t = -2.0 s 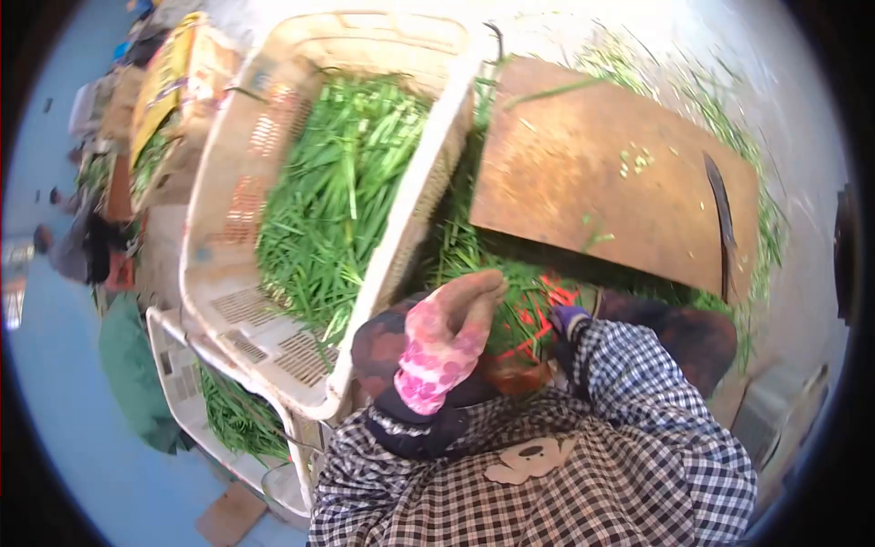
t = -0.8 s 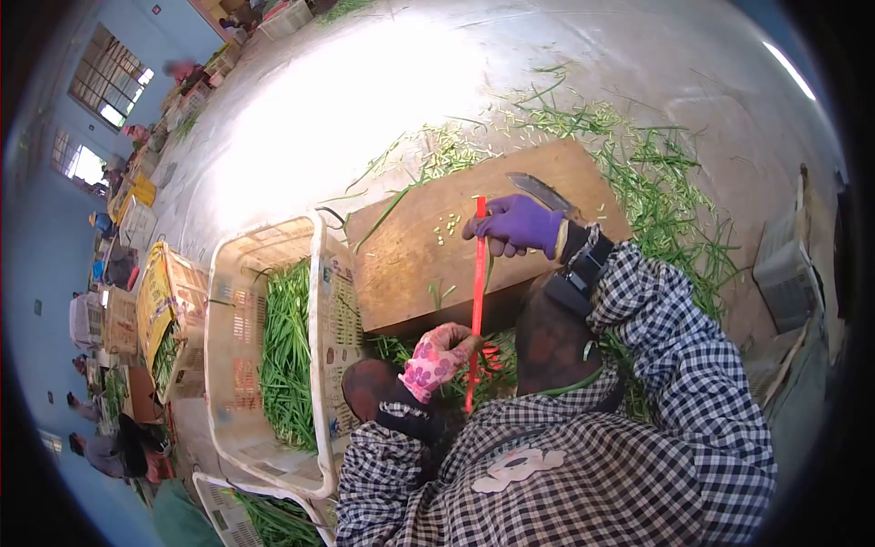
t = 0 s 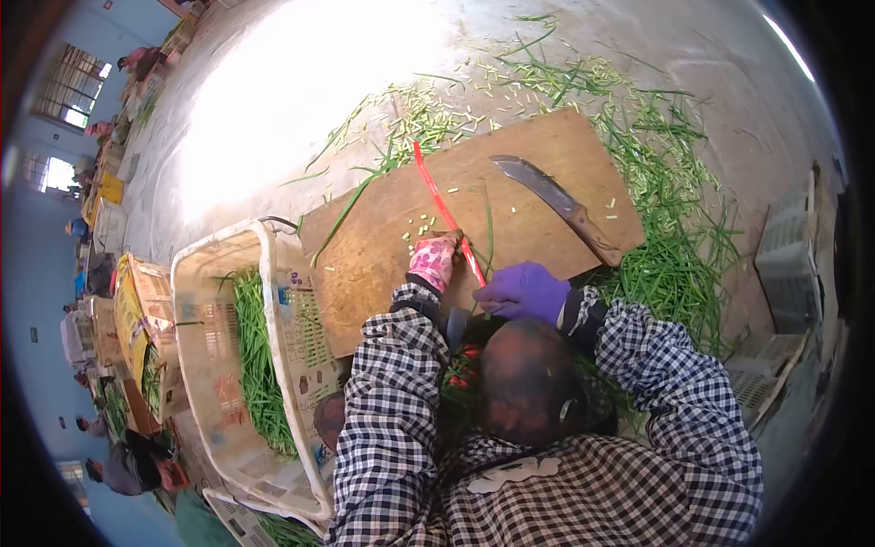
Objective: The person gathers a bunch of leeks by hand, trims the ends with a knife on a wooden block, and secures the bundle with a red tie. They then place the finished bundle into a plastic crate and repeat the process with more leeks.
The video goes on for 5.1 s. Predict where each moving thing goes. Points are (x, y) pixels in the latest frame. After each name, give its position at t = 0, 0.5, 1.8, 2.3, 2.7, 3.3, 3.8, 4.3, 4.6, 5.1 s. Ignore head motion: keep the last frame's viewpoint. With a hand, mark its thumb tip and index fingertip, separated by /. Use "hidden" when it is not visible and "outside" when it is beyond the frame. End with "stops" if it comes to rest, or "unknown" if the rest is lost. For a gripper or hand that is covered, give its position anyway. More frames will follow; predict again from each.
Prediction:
red plastic tie: (451, 222) (453, 206) (449, 189) stops
knife with wooden handle: (558, 201) (558, 201) (329, 289) (308, 281) (284, 301) (245, 333) stops
bunch of green leeks: hidden hidden (303, 340) (303, 340) (311, 320) (274, 341) (250, 370) (246, 367) (237, 377) (252, 376)
left hand: (457, 232)/(463, 240) (474, 269)/(475, 242) (254, 369)/(237, 353) (277, 323)/(273, 318) (305, 306)/(278, 289) (260, 336)/(253, 323) (245, 363)/(233, 350) (247, 402)/(240, 402) (232, 383)/(196, 369) (246, 345)/(234, 329)
right hand: (494, 310)/(479, 298) (499, 295)/(493, 276) (367, 308)/(383, 278) (378, 297)/(380, 264) unknown

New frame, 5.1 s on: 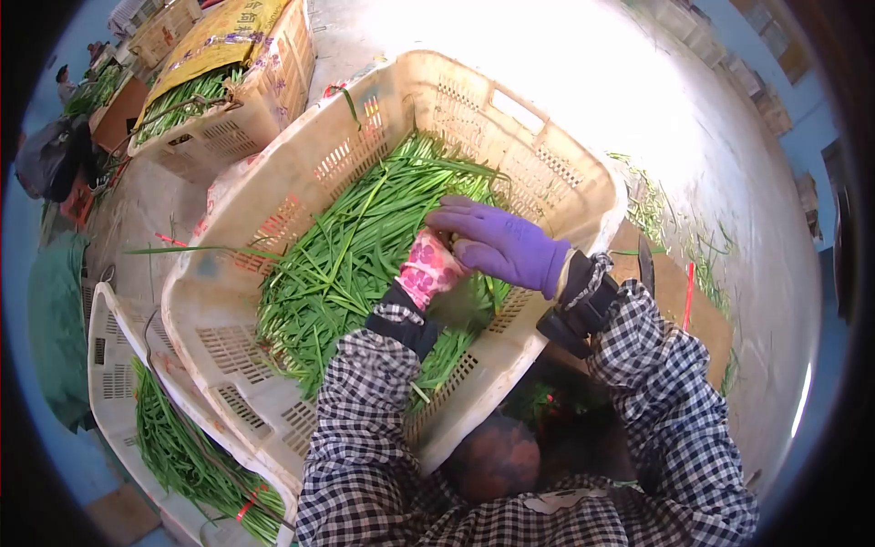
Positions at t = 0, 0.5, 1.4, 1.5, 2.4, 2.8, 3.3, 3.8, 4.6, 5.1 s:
knife with wooden handle: (647, 268) (647, 268) (647, 268) (647, 268) (647, 268) (647, 268) (647, 268) (647, 268) (647, 268) (652, 286)
bunch of green leeks: (465, 287) (463, 277) (475, 288) (473, 289) (470, 285) (468, 286) (470, 289) (468, 283) (475, 294) (542, 277)
left hand: (486, 243)/(474, 204) (456, 249)/(450, 222) (477, 250)/(469, 216) (484, 252)/(474, 217) (474, 249)/(461, 223) (481, 254)/(475, 210) (480, 268)/(465, 209) (469, 256)/(450, 196) (487, 266)/(471, 212) (558, 256)/(556, 213)
right hand: (462, 244)/(443, 203) (462, 215)/(442, 204) (458, 217)/(448, 198) (459, 211)/(454, 197) (481, 252)/(487, 238) (487, 240)/(484, 211) (479, 256)/(470, 231) (485, 242)/(474, 219) (469, 266)/(472, 234) (671, 253)/(654, 230)

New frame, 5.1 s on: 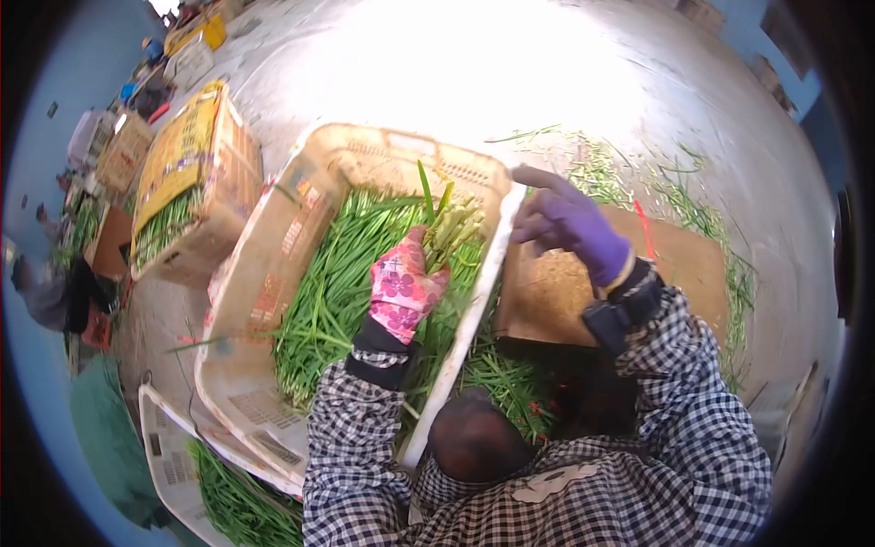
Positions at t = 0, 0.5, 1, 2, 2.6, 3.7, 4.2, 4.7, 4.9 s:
knife with wooden handle: (584, 253) (594, 253) (580, 273) (574, 291) hidden hidden hidden hidden hidden
bunch of green leeks: (440, 280) (489, 269) (467, 279) (386, 188) (616, 309) (669, 171) (548, 422) (607, 406) (595, 361)
left hand: (444, 260)/(428, 228) (555, 259)/(550, 259) (537, 276)/(529, 272) (206, 167)/(186, 122) (486, 342)/(499, 322) (634, 273)/(580, 209) (463, 412)/(487, 424) (579, 397)/(586, 413) (519, 356)/(524, 391)
right hand: (524, 221)/(517, 205) (603, 288)/(612, 263) (603, 308)/(606, 295) (601, 315)/(603, 301) (684, 314)/(654, 292) (716, 229)/(697, 187) (683, 390)/(673, 279) (692, 364)/(701, 344) (720, 348)/(727, 330)

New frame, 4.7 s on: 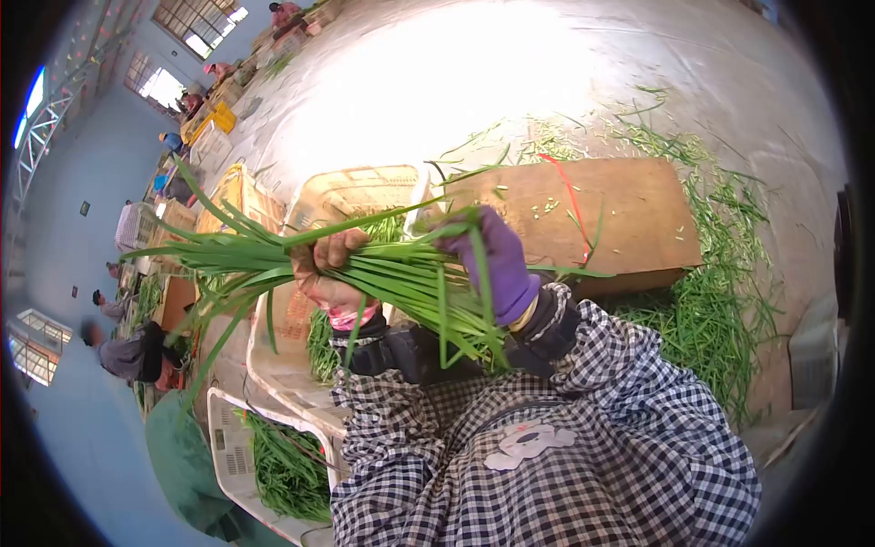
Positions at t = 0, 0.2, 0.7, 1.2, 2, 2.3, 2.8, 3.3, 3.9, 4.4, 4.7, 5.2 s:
bunch of green leeks: (353, 265) (383, 255) (391, 255) (384, 269) (391, 275) (410, 271) (413, 305) (529, 311) (504, 326) (512, 332) (513, 335) (522, 344)
left hand: (288, 239)/(311, 255) (297, 240)/(310, 259) (313, 238)/(321, 250) (293, 248)/(307, 259) (297, 261)/(305, 261) (319, 231)/(336, 255) (402, 260)/(429, 255) (459, 335)/(439, 280) (526, 343)/(519, 315) (517, 339)/(514, 313) (507, 338)/(516, 319) (498, 338)/(523, 327)
right hand: (453, 242)/(450, 224) (548, 234)/(549, 215) (656, 371)/(670, 321) (602, 365)/(598, 380) (625, 344)/(627, 328) (564, 297)/(558, 282) (565, 290)/(492, 285) (534, 286)/(503, 257) (579, 258)/(578, 259) (623, 254)/(615, 252) (620, 258)/(608, 266) (639, 287)/(637, 249)

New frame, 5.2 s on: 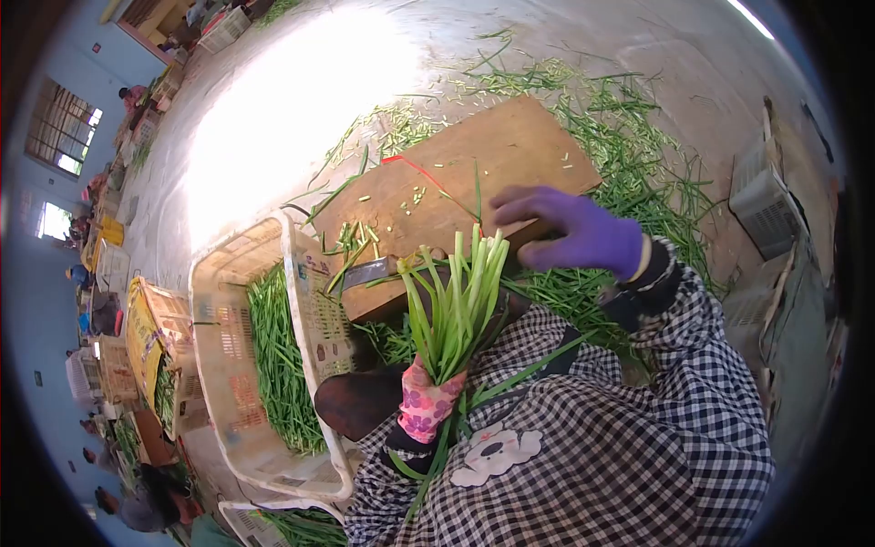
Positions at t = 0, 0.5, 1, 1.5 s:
bunch of green leeks: (442, 353) (438, 359) (433, 363) (419, 367)
left hand: (414, 361)/(436, 335) (412, 357)/(433, 340) (462, 381)/(455, 366) (437, 393)/(443, 366)
right hand: (530, 255)/(512, 213) (600, 143)/(594, 153) (520, 290)/(484, 255) (630, 156)/(624, 163)

